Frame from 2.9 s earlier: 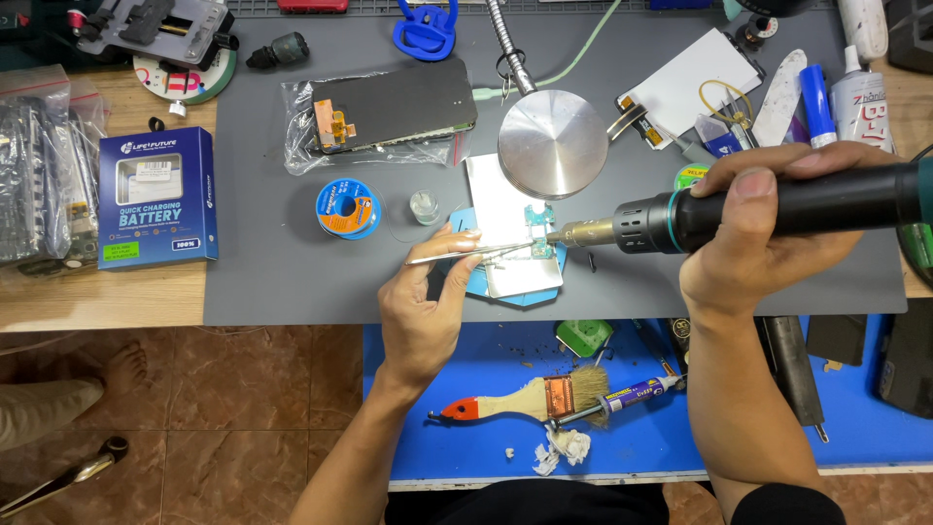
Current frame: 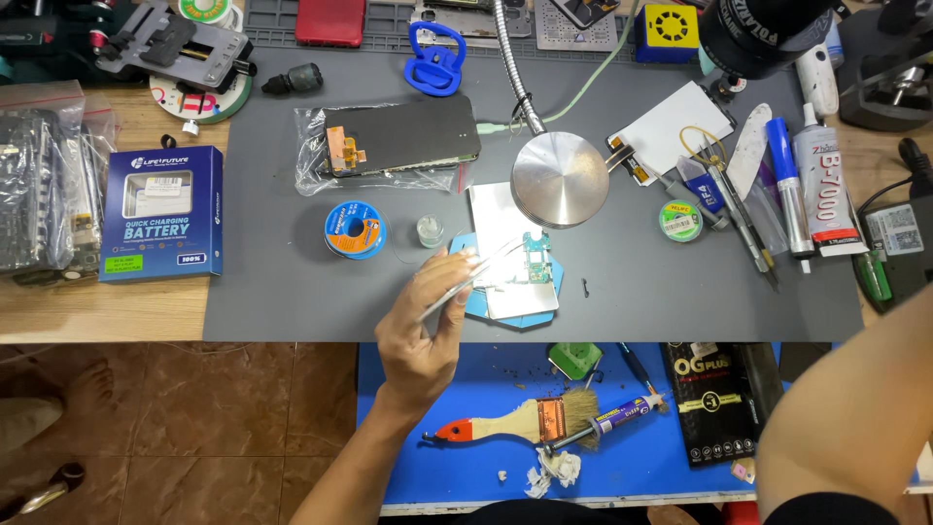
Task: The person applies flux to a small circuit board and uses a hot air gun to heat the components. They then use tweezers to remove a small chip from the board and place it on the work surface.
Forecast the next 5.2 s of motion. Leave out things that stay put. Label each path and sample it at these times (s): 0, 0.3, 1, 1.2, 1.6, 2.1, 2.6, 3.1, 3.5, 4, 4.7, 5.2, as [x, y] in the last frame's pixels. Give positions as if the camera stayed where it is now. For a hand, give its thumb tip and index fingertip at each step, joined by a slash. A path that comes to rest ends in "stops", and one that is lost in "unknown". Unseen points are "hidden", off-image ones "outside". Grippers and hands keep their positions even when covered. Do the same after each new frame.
silver curved tweezers: [465, 281] [541, 341] [659, 304] [655, 304] [633, 333] [617, 335] [621, 331] stops
left hand: [468, 289]/[471, 275] [535, 356]/[540, 344] [513, 332]/[482, 269] [492, 324]/[474, 268] [501, 321]/[480, 269] [475, 291]/[479, 264] [474, 284]/[472, 255] stops

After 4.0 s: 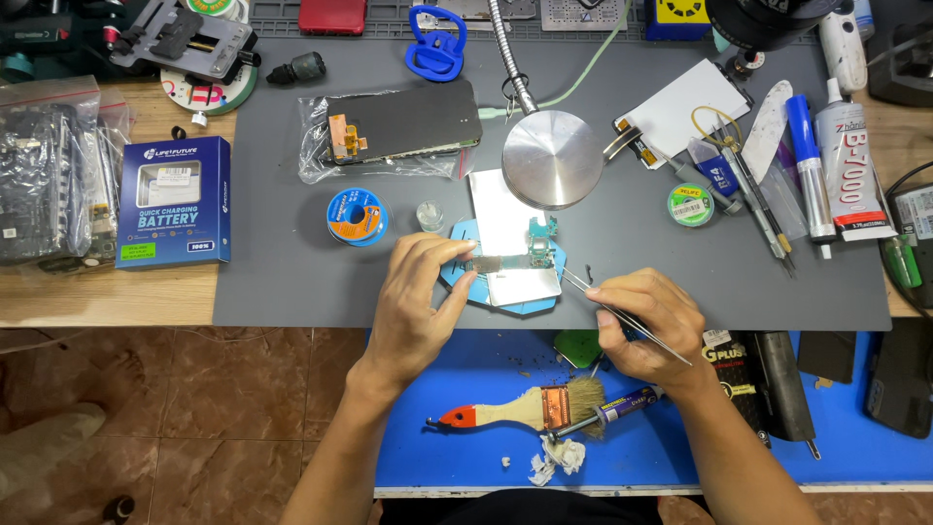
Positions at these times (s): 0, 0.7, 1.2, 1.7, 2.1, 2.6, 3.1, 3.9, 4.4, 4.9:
silver curved tweezers: [627, 318] [626, 318] [624, 316] [688, 301] [685, 297] [636, 289] [631, 287] [627, 288] [626, 288] [723, 309]
small green circuit board: [529, 254] [529, 254] [526, 252] [524, 252] [521, 249] [496, 237] [496, 233] [497, 225] [501, 228] [512, 239]
left hand: [472, 273]/[474, 243] [471, 274]/[474, 242] [473, 277]/[470, 241] [479, 277]/[478, 251] [477, 276]/[472, 250] [462, 265]/[463, 253] [480, 287]/[454, 270] [454, 267]/[455, 271] [471, 273]/[457, 267] [469, 277]/[461, 263]
right hand: [598, 304]/[590, 298] [598, 307]/[590, 298] [596, 303]/[589, 296] [667, 287]/[643, 279] [670, 274]/[646, 269] [627, 268]/[606, 268] [623, 269]/[605, 269] [617, 269]/[599, 270] [615, 270]/[598, 270] [727, 318]/[675, 273]

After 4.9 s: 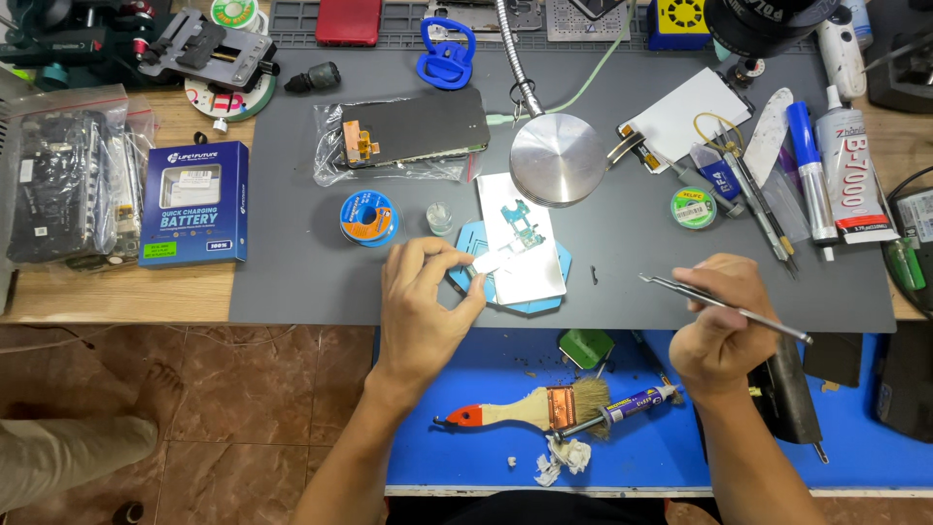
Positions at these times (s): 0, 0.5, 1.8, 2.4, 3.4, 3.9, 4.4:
silver curved tweezers: [725, 306] [634, 281] [626, 309] [624, 305] [623, 306] [590, 306] [603, 287]
left hand: [477, 277]/[469, 263] [478, 272]/[475, 255] [478, 268]/[477, 253] stops
right hand: [729, 314]/[678, 272] [611, 271]/[611, 258] [597, 294]/[594, 287] [593, 290]/[591, 281] [590, 290]/[589, 281] [566, 301]/[562, 292] [578, 284]/[579, 272]

